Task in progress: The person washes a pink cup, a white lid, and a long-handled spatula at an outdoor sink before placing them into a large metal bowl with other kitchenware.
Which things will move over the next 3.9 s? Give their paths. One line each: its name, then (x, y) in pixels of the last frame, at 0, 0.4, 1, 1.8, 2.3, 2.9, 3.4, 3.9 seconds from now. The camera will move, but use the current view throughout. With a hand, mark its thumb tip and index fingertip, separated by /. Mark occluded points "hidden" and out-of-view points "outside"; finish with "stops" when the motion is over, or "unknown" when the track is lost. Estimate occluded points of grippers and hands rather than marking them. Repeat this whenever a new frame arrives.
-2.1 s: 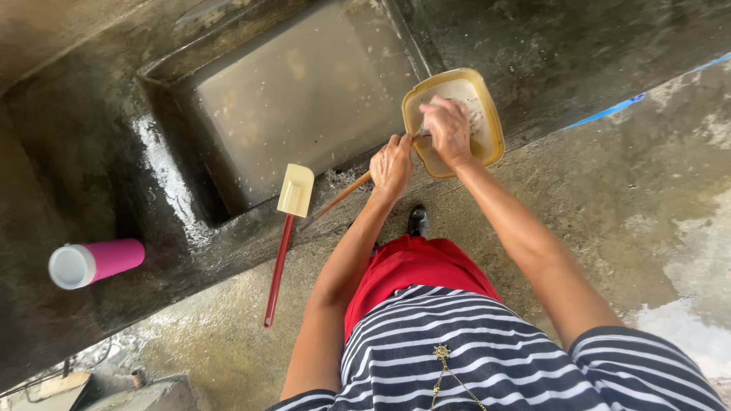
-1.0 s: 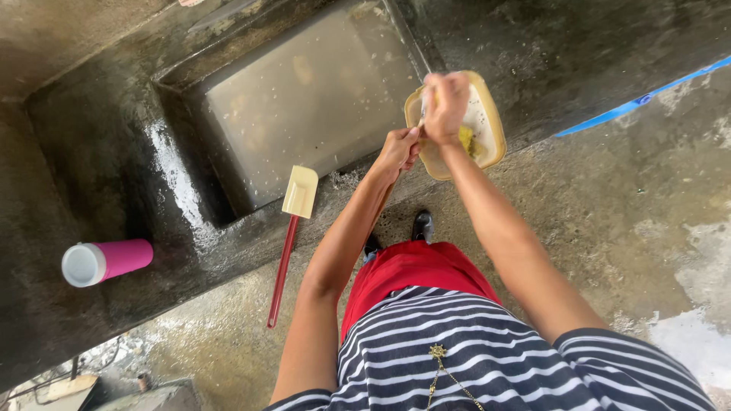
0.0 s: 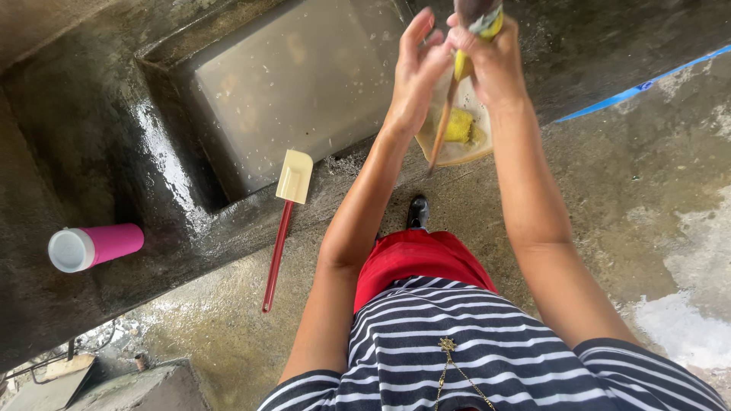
long wooden spoon: (453, 86) (425, 28) (362, 123) (306, 207) (258, 243) (243, 241) stops
yellow scouring sponge: (482, 30) (436, 64) (436, 110) (443, 102) (448, 97) (251, 183) (146, 189) (312, 124)
pink plastic cup: (111, 242) (111, 242) (111, 242) (111, 242) (111, 242) (113, 243) (125, 232) (240, 157)
round white lid: (70, 250) (70, 250) (70, 250) (70, 250) (70, 250) (65, 252) (79, 231) (244, 163)
left hand: (444, 48)/(430, 22) outside/(416, 5) (306, 29)/(310, 64) (316, 182)/(313, 185) (263, 214)/(258, 212) (139, 224)/(94, 265) (149, 218)/(84, 234) (289, 184)/(249, 134)
right hand: (446, 34)/(447, 22) (419, 72)/(425, 78) (428, 132)/(435, 99) (435, 120)/(424, 120) (448, 94)/(443, 73) (252, 174)/(235, 160) (129, 195)/(124, 182) (296, 144)/(300, 125)

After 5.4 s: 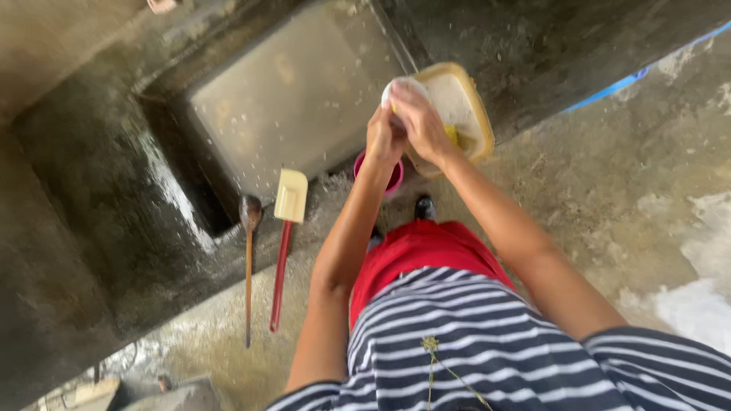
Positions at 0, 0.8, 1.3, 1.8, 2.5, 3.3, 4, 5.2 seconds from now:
yellow scouring sponge: hidden hidden (443, 73) (410, 122) (416, 95) hidden hidden hidden
pink plastic cup: (378, 172) (378, 172) (378, 172) (378, 172) (378, 172) (388, 158) (409, 117) (416, 124)
round white lid: (401, 91) (426, 105) (414, 105) (402, 104) (404, 93) (322, 212) stops
left hand: (387, 103)/(400, 95) (433, 123)/(429, 112) (399, 110)/(396, 106) (378, 83)/(408, 66) (396, 81)/(400, 61) (353, 189)/(314, 182) (384, 99)/(380, 104) (410, 113)/(399, 104)
right hand: (404, 107)/(395, 89) (421, 85)/(412, 89) (442, 93)/(442, 83) (418, 125)/(404, 127) (416, 99)/(408, 96) (388, 182)/(386, 165) (397, 112)/(388, 107) (416, 108)/(396, 105)

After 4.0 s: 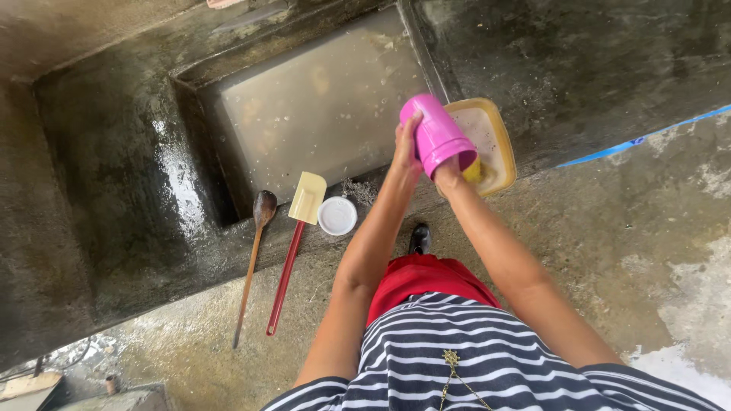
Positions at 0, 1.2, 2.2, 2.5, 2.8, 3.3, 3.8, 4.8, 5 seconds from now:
yellow scouring sponge: hidden hidden hidden hidden hidden (437, 141) (478, 119) (456, 125) (451, 127)
pink plastic cup: (437, 136) (445, 143) (433, 126) (433, 121) (426, 118) (419, 108) (431, 115) (452, 105) (435, 116)
left hand: (420, 114)/(410, 120) (446, 130)/(430, 122) (427, 118)/(433, 125) (430, 116)/(441, 116) (430, 118)/(416, 117) (430, 113)/(418, 108) (432, 122)/(418, 114) (474, 147)/(455, 125) (439, 127)/(443, 121)
right hand: (428, 129)/(419, 123) (443, 129)/(425, 123) (442, 129)/(429, 125) (447, 131)/(433, 121) (428, 153)/(421, 140) (435, 146)/(432, 140) (491, 114)/(477, 117) (467, 126)/(474, 121) (452, 137)/(444, 121)

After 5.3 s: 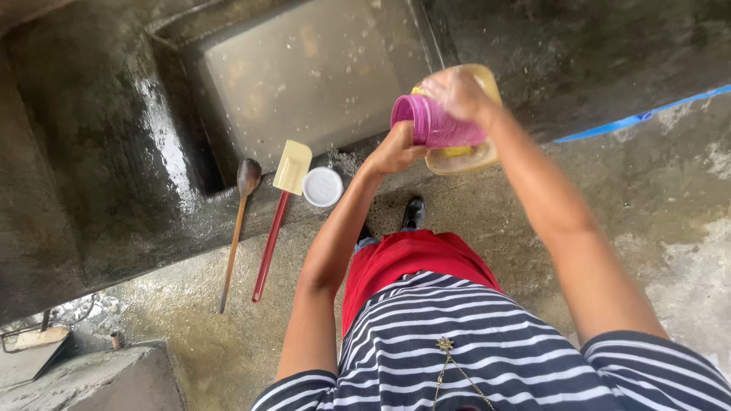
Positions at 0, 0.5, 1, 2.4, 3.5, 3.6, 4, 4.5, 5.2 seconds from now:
yellow scouring sponge: (420, 91) (409, 99) (395, 109) hidden hidden hidden hidden (302, 55) (302, 55)
pink plastic cup: (436, 122) (431, 104) (398, 106) (252, 16) outside outside outside outside outside
left hand: (424, 156)/(436, 145) (392, 125)/(406, 110) (388, 110)/(383, 98) (223, 46)/(234, 36) (247, 24)/(260, 16) (241, 23)/(256, 9) outside (249, 12)/outside outside
right hand: (426, 92)/(421, 104) (440, 87)/(427, 78) (394, 107)/(393, 90) outside outside outside outside outside outside

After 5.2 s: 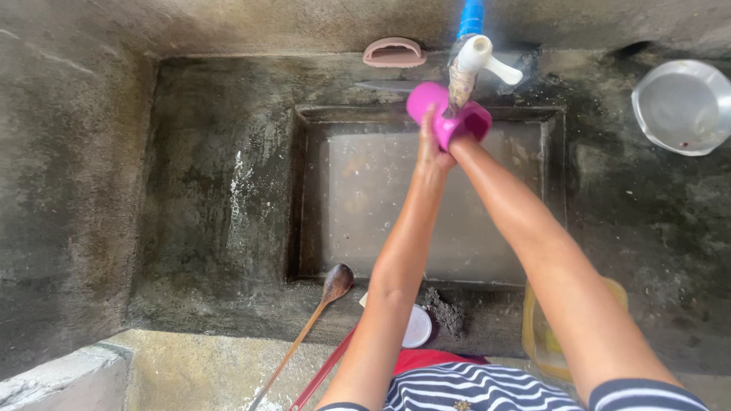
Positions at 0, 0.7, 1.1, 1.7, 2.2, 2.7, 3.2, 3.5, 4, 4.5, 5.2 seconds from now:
pink plastic cup: (448, 115) (415, 124) (425, 103) (429, 123) (443, 153) (422, 129) (422, 118) (410, 99) (416, 99) (425, 136) (457, 133)
left hand: (427, 106)/(448, 105) (416, 145)/(438, 145) (412, 133)/(419, 123) (417, 147)/(417, 140) (428, 119)/(445, 122) (380, 134)/(377, 124) (384, 157)/(387, 153) (410, 155)/(415, 147) (394, 129)/(407, 116) (403, 148)/(406, 141) (470, 165)/(440, 113)
right hand: (426, 115)/(426, 108) (433, 132)/(430, 111) (447, 100)/(433, 101) (438, 85)/(459, 62) (449, 146)/(446, 144) (426, 149)/(430, 134) (425, 141)/(433, 134) (420, 109)/(435, 88) (441, 103)/(436, 100) (426, 97)/(439, 82) (420, 298)/(422, 286)

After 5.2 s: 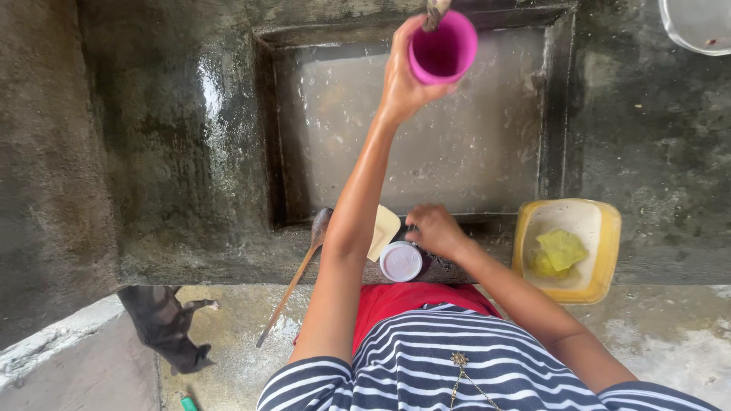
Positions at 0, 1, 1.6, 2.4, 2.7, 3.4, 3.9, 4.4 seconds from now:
pink plastic cup: (442, 48) (449, 43) (412, 82) (363, 107) (376, 109) (386, 124) (389, 132) (414, 96)
round white lid: (401, 261) (399, 258) (472, 89) (449, 36) (422, 8) (436, 34) (438, 26) (403, 38)
left hand: (458, 87)/(421, 23) (454, 21)/outside (372, 28)/(416, 37) (307, 86)/(338, 74) (325, 84)/(355, 75) (366, 95)/(356, 82) (376, 104)/(364, 79) (425, 64)/(399, 35)
right hand: (409, 236)/(411, 224) (412, 278)/(382, 258) (506, 90)/(474, 73) (466, 17)/(458, 16) (413, 3)/(395, 12) (435, 32)/(429, 30) (434, 6)/(414, 12) (409, 9)/(413, 2)

